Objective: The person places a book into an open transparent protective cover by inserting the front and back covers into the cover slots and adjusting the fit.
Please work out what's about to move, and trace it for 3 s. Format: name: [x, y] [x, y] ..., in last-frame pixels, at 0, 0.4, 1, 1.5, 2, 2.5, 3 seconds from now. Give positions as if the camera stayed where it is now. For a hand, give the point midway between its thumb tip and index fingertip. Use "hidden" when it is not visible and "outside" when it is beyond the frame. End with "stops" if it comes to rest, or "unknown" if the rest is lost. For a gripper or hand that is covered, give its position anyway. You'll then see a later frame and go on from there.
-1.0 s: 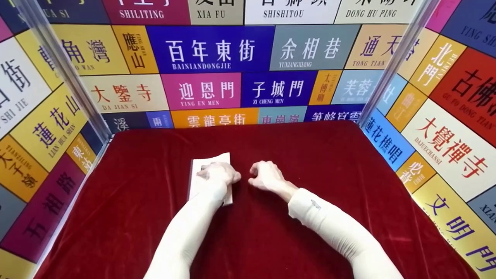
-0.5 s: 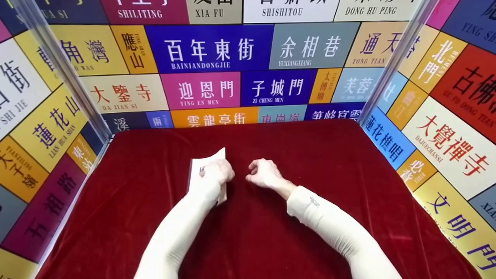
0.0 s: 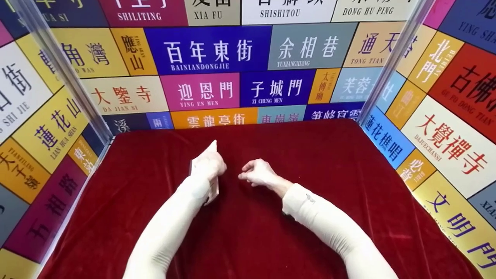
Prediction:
paperback book with illustrated cover: [207, 172] [205, 168] [212, 165] [224, 159] [230, 159] [239, 160] hidden
left hand: [224, 152] [216, 148] [219, 151] [229, 146] [232, 145] [238, 152] unknown
right hand: [246, 172] [241, 172] [228, 171] [233, 160] [243, 156] [258, 157] unknown

